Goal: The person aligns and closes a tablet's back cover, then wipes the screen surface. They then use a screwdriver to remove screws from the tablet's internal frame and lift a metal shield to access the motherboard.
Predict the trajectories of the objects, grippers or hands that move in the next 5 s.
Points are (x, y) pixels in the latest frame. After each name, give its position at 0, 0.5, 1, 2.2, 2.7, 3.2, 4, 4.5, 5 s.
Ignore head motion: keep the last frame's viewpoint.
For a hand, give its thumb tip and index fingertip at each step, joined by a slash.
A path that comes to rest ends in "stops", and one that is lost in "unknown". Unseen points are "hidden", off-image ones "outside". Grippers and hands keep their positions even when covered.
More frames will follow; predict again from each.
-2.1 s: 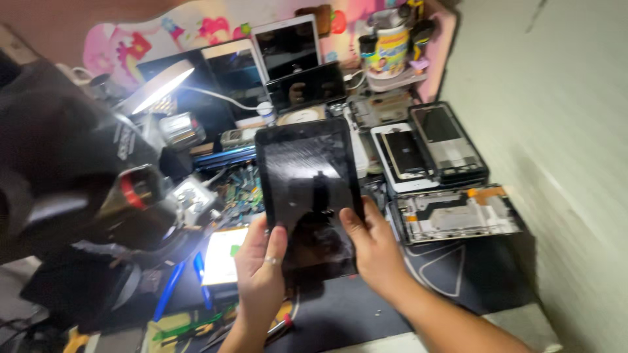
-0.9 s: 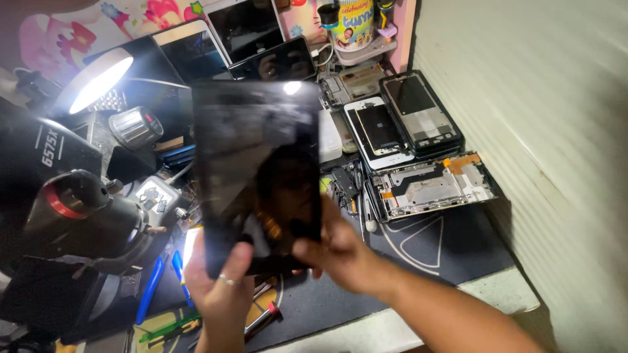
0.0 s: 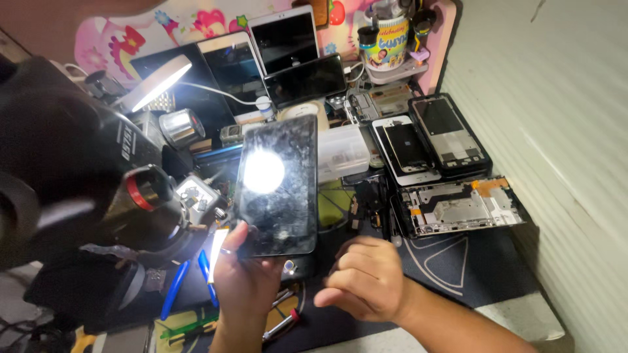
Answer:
black tablet: (278, 186) (311, 193) (324, 182) (441, 130) (452, 114) (455, 113) (432, 146) stops
phone frame with orange flex cable: (381, 102) (381, 102) (381, 102) (381, 102) (381, 102) (381, 102) (381, 102) (396, 99) (387, 98)
left hand: (242, 224)/(257, 210) (282, 239)/(288, 216) (290, 261)/(299, 209) (328, 274)/(340, 248) (333, 273)/(340, 251) (331, 277)/(340, 253) (346, 288)/(342, 256) (353, 292)/(338, 258) (357, 297)/(342, 260)
right hand: (311, 295)/(325, 278) (315, 262)/(297, 238) (346, 234)/(325, 207) (480, 162)/(444, 131) (482, 135)/(443, 104) (477, 127)/(454, 98) (398, 120)/(396, 109) (355, 113)/(363, 105) (351, 103)/(353, 103)

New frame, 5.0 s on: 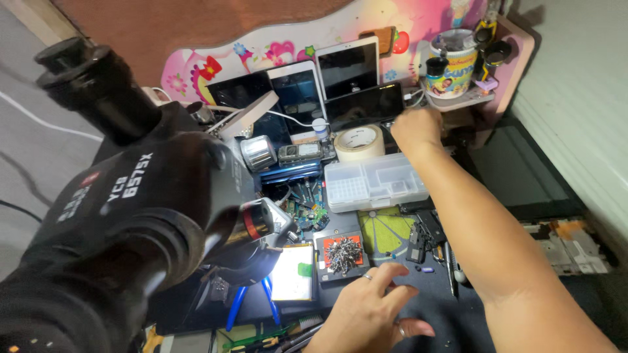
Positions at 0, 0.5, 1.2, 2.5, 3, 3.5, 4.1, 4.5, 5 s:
phone frame with orange flex cable: (446, 126) (424, 130) (442, 331) (432, 343) (432, 343) (432, 343) (435, 346) (437, 350) (439, 351)
red-capped precision screwdriver: hidden hidden outside outside outside outside outside (354, 290) (373, 299)
left hand: (430, 335)/(412, 293) (428, 333)/(413, 294) (363, 278)/(366, 267) (382, 288)/(381, 284) (387, 317)/(381, 309) outside outside/(325, 348) (357, 306)/(332, 278) (378, 309)/(365, 283)
right hand: (410, 130)/(412, 129) (378, 136)/(376, 129) outside (466, 274)/(475, 261) (436, 306)/(435, 293) (405, 334)/(390, 309) (419, 334)/(390, 316) (418, 335)/(397, 319) (425, 334)/(399, 316)

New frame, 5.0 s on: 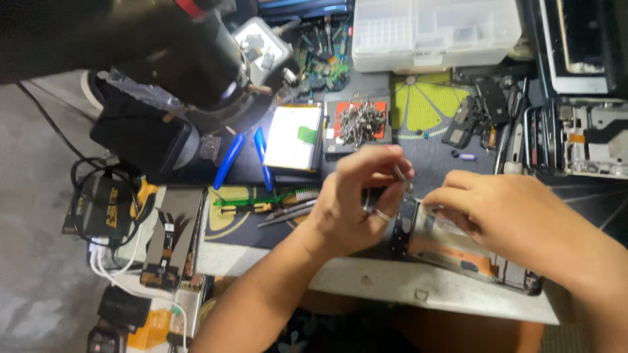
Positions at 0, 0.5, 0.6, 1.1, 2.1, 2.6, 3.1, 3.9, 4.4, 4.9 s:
red-capped precision screwdriver: (398, 174) (398, 181) (398, 181) (405, 184) (417, 181) (410, 181) (405, 186) (412, 187) stops
left hand: (402, 188)/(391, 152) (399, 194)/(400, 155) (399, 192)/(400, 156) (401, 194)/(415, 165) (402, 201)/(431, 176) (418, 197)/(425, 166) (417, 202)/(414, 166) (410, 191)/(425, 164) (408, 198)/(424, 166) (406, 197)/(424, 170)

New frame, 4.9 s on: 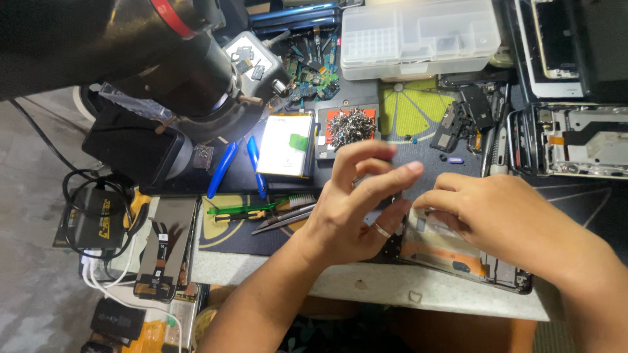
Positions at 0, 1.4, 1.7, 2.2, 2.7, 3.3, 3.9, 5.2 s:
red-capped precision screwdriver: (400, 188) (381, 181) (364, 184) (305, 192) (328, 181) (362, 176) (362, 173) (361, 162)
left hand: (398, 195)/(414, 168) (393, 192)/(361, 149) (380, 192)/(343, 157) (330, 187)/(272, 177) (350, 187)/(304, 160) (375, 186)/(337, 150) (371, 183)/(331, 147) (389, 191)/(324, 122)
right hand: (444, 228)/(419, 204) (419, 225)/(417, 208) (421, 214)/(422, 199) (382, 158)/(385, 149) (388, 188)/(377, 159) (405, 204)/(405, 188) (411, 201)/(406, 196) (412, 198)/(399, 190)

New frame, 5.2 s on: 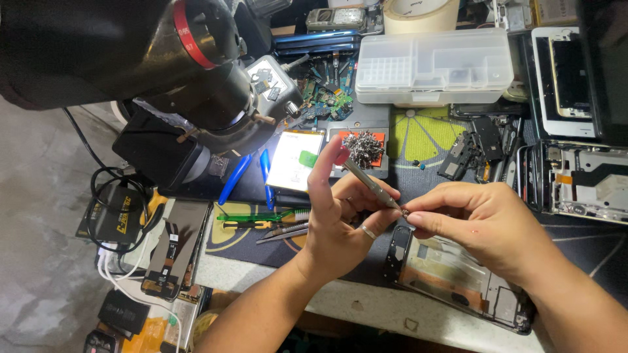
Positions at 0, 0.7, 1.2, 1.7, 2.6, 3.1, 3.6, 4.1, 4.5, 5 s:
red-capped precision screwdriver: (370, 183) (375, 186) (374, 186) (373, 183) (376, 196) (370, 187) (368, 184) (382, 207) (400, 219) (407, 224)
left hand: (396, 214)/(336, 142) (394, 215)/(351, 149) (395, 215)/(352, 149) (392, 214)/(348, 149) (399, 223)/(349, 165) (403, 224)/(342, 156) (394, 213)/(343, 151) (393, 224)/(370, 180) (403, 234)/(395, 203) (404, 229)/(408, 209)
right hand: (418, 222)/(406, 213) (413, 225)/(410, 216) (412, 227)/(409, 216) (410, 223)/(409, 212) (414, 218)/(408, 216) (410, 213)/(402, 212) (411, 218)/(404, 214) (416, 236)/(405, 217) (427, 229)/(427, 218) (427, 229)/(430, 219)

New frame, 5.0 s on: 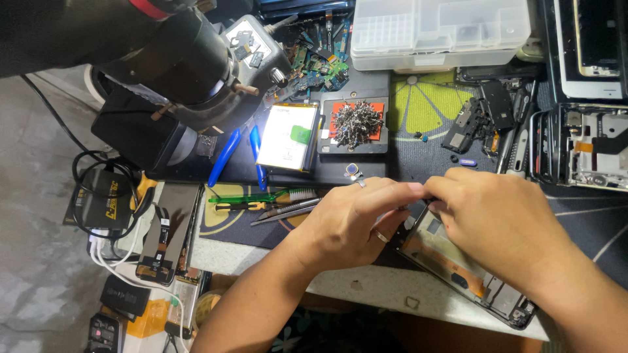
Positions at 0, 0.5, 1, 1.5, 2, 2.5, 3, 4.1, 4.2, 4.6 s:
red-capped precision screwdriver: (407, 203) (414, 197) (401, 194) (376, 204) (386, 178) (400, 195) (409, 200) (422, 203) (413, 200) (410, 197)
left hand: (404, 208)/(407, 187) (411, 211)/(415, 174) (414, 224)/(414, 183) (407, 208)/(412, 175) (403, 186)/(403, 147) (408, 207)/(412, 169) (411, 207)/(420, 174) (417, 215)/(438, 179) (416, 215)/(425, 173) (415, 211)/(424, 172)

